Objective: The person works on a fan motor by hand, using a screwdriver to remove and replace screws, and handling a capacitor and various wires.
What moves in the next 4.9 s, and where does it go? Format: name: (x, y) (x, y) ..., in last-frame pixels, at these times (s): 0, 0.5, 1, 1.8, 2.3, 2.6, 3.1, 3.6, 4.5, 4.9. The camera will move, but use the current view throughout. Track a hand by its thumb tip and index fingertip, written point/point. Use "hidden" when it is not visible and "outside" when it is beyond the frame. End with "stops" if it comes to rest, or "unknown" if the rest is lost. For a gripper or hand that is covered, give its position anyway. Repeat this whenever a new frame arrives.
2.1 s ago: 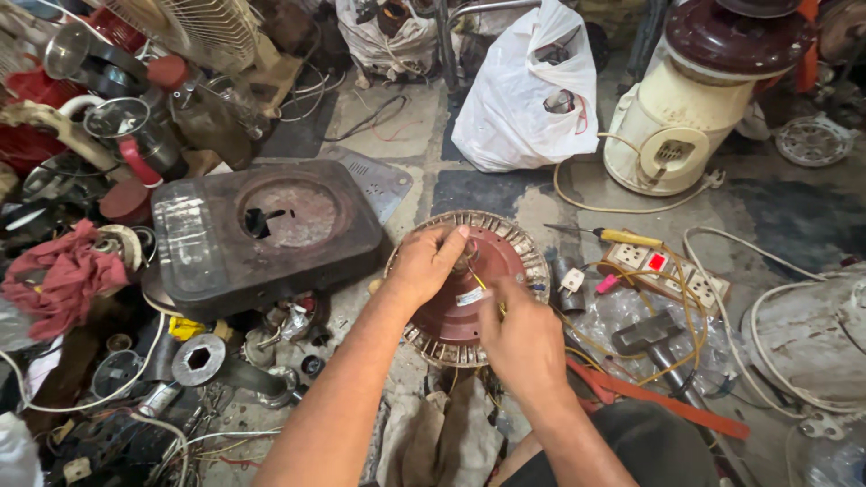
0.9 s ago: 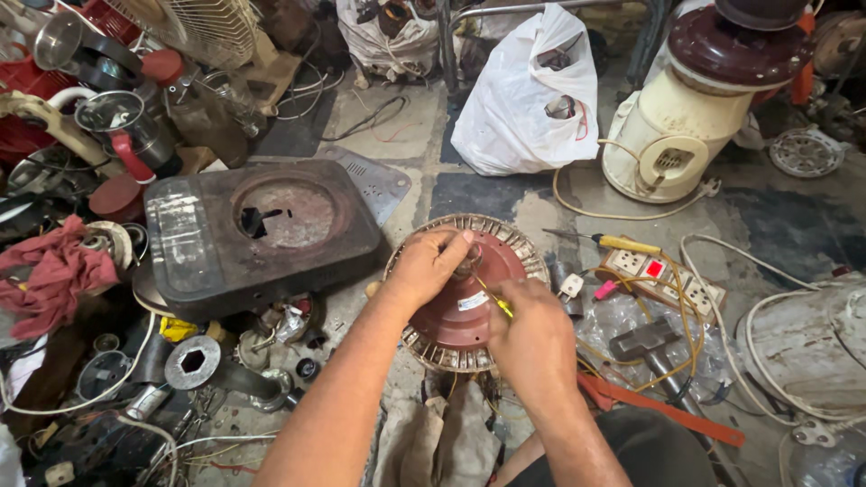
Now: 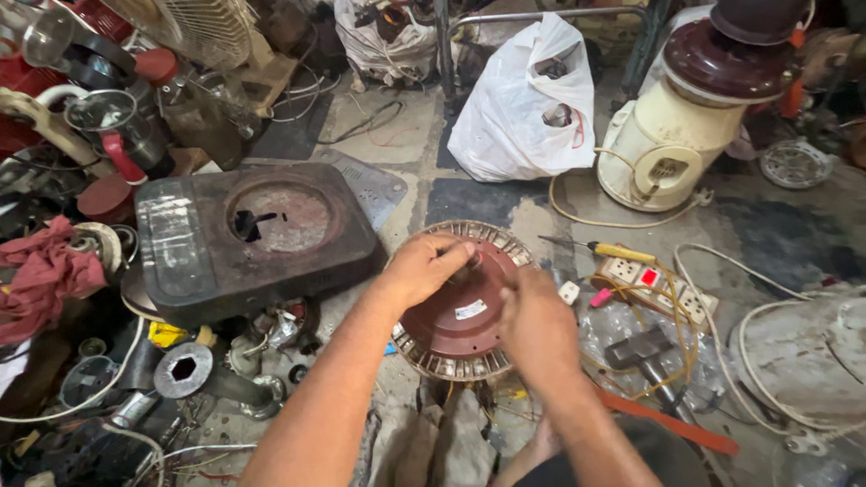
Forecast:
small yellow screwdriver: (507, 299) (522, 298) (517, 311) (531, 274) (528, 262) (527, 261) (522, 275) (521, 279) stops
left hand: (473, 248)/(474, 258) (475, 243)/(462, 242) (468, 242)/(461, 233) (473, 244)/(478, 237) (488, 222)/(481, 228) (488, 222)/(481, 226) (487, 219)/(481, 223) (482, 216)/(474, 218) (474, 213)/(465, 212) (490, 224)/(479, 227)
right hand: (509, 294)/(513, 286) (479, 265)/(482, 265) (477, 277)/(478, 283) (498, 241)/(507, 255) (509, 233)/(506, 248) (507, 234)/(504, 247) (500, 240)/(504, 236) (512, 233)/(499, 237) (493, 248)/(495, 255) (496, 240)/(493, 249)

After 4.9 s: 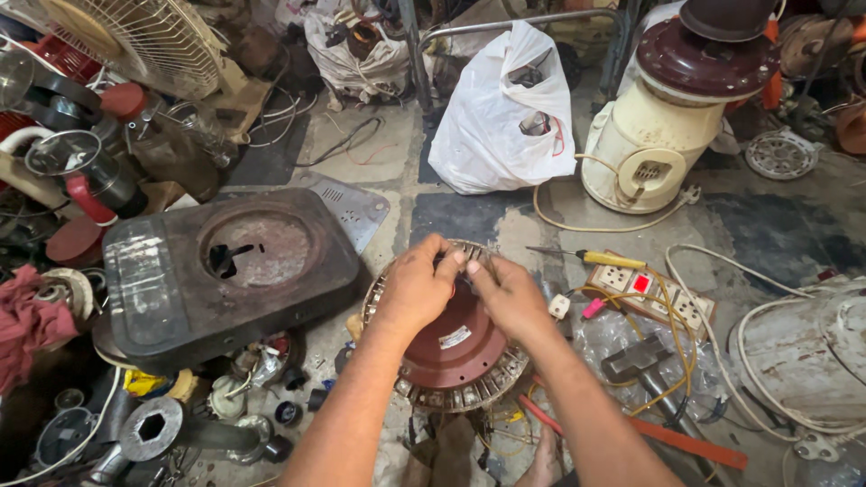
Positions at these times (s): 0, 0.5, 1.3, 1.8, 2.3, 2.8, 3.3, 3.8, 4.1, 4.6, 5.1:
small yellow screwdriver: (506, 310) (504, 303) (497, 308) (494, 306) (492, 298) (501, 289) (485, 286) (491, 312) (546, 284) hidden hidden
white cylindrical capacitor: hidden hidden hidden hidden hidden (411, 316) (413, 314) (413, 311) (414, 324) (390, 366) (364, 412)
left hand: (461, 254)/(450, 257) (456, 251)/(450, 251) (454, 248)/(447, 249) (452, 248)/(446, 248) (452, 244)/(446, 252) (440, 234)/(434, 241) (433, 235)/(434, 248) (413, 242)/(418, 255) (395, 271)/(401, 261) (442, 327)/(432, 292) (448, 351)/(446, 339)
right hand: (472, 267)/(469, 277) (474, 270)/(483, 266) (480, 254)/(472, 271) (473, 264)/(474, 267) (468, 257)/(471, 266) (479, 266)/(485, 259) (455, 270)/(458, 275) (475, 270)/(475, 268) (556, 248)/(559, 240) (476, 298)/(478, 280) (489, 302)/(495, 291)

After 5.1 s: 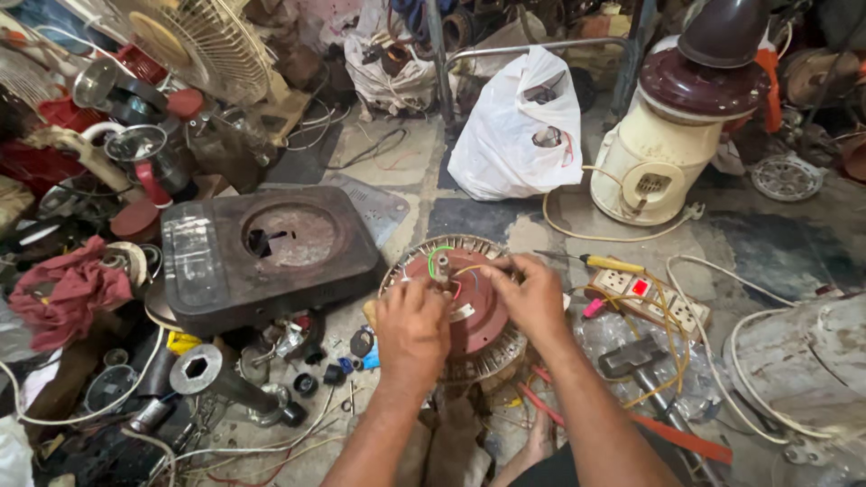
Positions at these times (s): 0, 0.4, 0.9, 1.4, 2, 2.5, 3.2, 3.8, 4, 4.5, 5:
white cylindrical capacitor: (379, 372) (359, 402) stops
dirty beige rag: (453, 436) (426, 462) outside outside outside stops
test lead with two probes: hidden hidden (413, 417) (400, 421) (393, 410) (396, 407) (316, 420) (328, 384) (327, 380) (303, 392) (351, 400)
left hand: (449, 305)/(447, 294) (413, 445)/(395, 409) outside/(423, 474) (422, 428)/(417, 420) (401, 419)/(407, 416) (408, 417)/(408, 413) (355, 420)/(354, 413) (343, 392)/(343, 375) (336, 394)/(340, 384) (329, 392)/(334, 393) (353, 393)/(361, 393)
right hand: (486, 273)/(492, 266) (501, 324)/(501, 315) outside/(457, 474) outside outside/(447, 469) (446, 468)/(452, 451) (476, 379)/(477, 379) (441, 469)/(455, 459) (444, 475)/(450, 468) (511, 421)/(515, 425) outside

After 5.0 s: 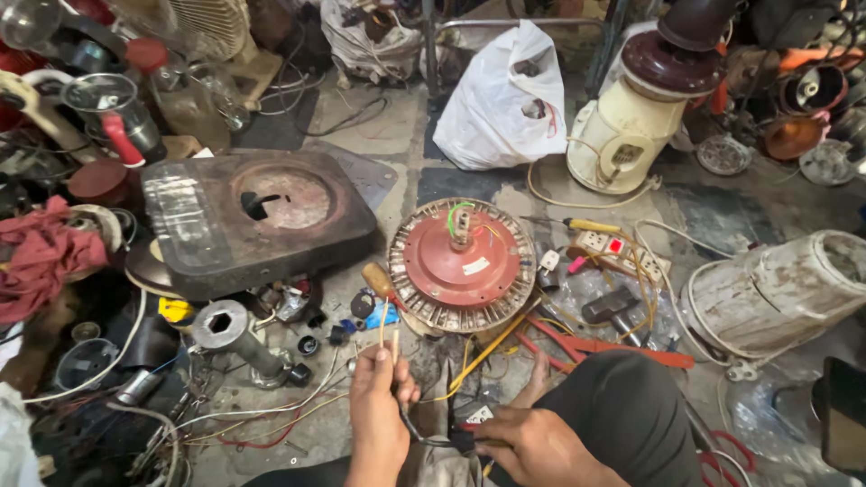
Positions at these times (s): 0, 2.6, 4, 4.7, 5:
test lead with two probes: (388, 354) (365, 369) (479, 295) stops
white electric plug: (549, 260) (603, 233) hidden hidden hidden
left hand: (380, 352)/(388, 351) (405, 395)/(400, 384) (448, 287)/(448, 283) (455, 281)/(455, 275) (455, 280)/(454, 275)
right hand: (483, 455)/(478, 437) (601, 232)/(606, 232) (524, 314)/(510, 307) (520, 316)/(506, 313) (518, 319)/(504, 319)

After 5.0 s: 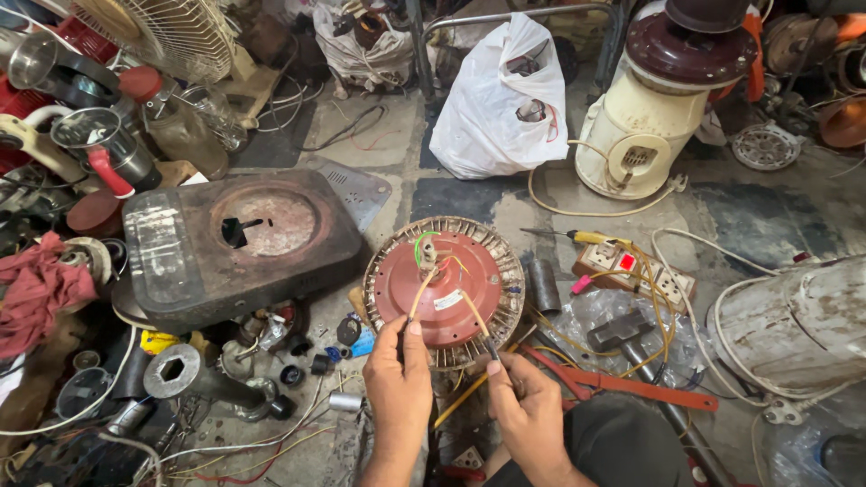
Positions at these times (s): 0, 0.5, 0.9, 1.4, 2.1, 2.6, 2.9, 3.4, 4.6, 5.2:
test lead with two probes: (448, 338) (446, 339) (450, 339) (445, 339) (448, 337) (449, 340) (460, 337) (423, 392) (340, 458) (325, 414)
left hand: (414, 327)/(417, 319) (412, 328)/(417, 321) (417, 328)/(421, 323) (417, 327)/(420, 322) (419, 329)/(421, 324) (417, 328)/(418, 323) (420, 335)/(423, 332) (418, 401)/(425, 387) (348, 459)/(343, 442) (336, 409)/(343, 401)
right hand: (492, 367)/(479, 365) (492, 365)/(479, 363) (494, 367)/(481, 363) (490, 366)/(477, 365) (491, 362)/(479, 358) (497, 365)/(484, 359) (514, 357)/(500, 348) (454, 426)/(450, 405) (600, 256)/(611, 248) (623, 260)/(639, 253)

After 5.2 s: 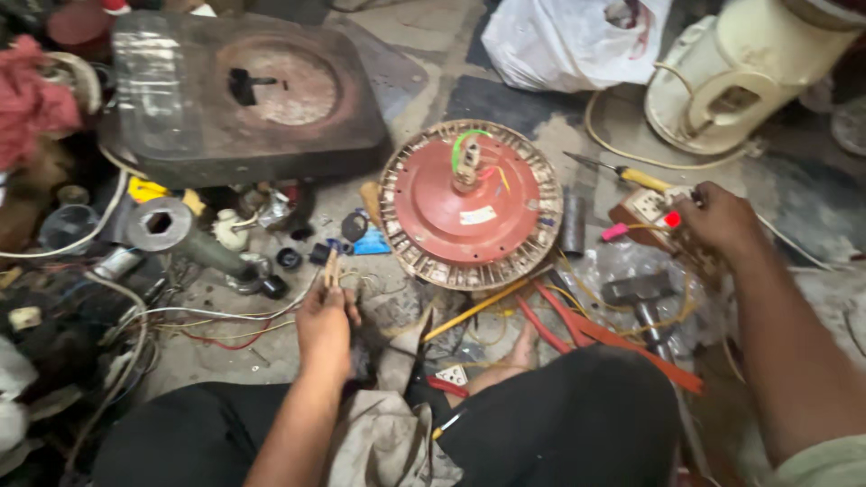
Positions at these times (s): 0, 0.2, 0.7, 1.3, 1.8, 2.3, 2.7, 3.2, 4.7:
round red fan motor: (471, 204) (471, 204) (471, 204) (471, 204) (471, 204) (471, 204) (479, 188) stops
test lead with two probes: (329, 291) (385, 298) (385, 298) (385, 298) (385, 298) hidden hidden hidden hidden
green-handled screwdriver with yellow shaft: (437, 433) (437, 433) hidden hidden (451, 421) (649, 284) (639, 182) (550, 232) (528, 234)
left hand: (341, 289)/(348, 283) (360, 296)/(336, 276) (458, 389)/(465, 373) (456, 393)/(467, 361) (446, 362)/(442, 358) (419, 225)/(425, 219) (471, 163)/(500, 96) (496, 170)/(486, 122) (481, 165)/(478, 137)
right hand: (677, 204)/(695, 200) (710, 241)/(728, 231) (653, 420)/(646, 397) (695, 406)/(690, 387) (557, 419)/(558, 388) (718, 213)/(694, 228) (714, 131)/(687, 137) (587, 257)/(582, 237) (530, 263)/(541, 233)

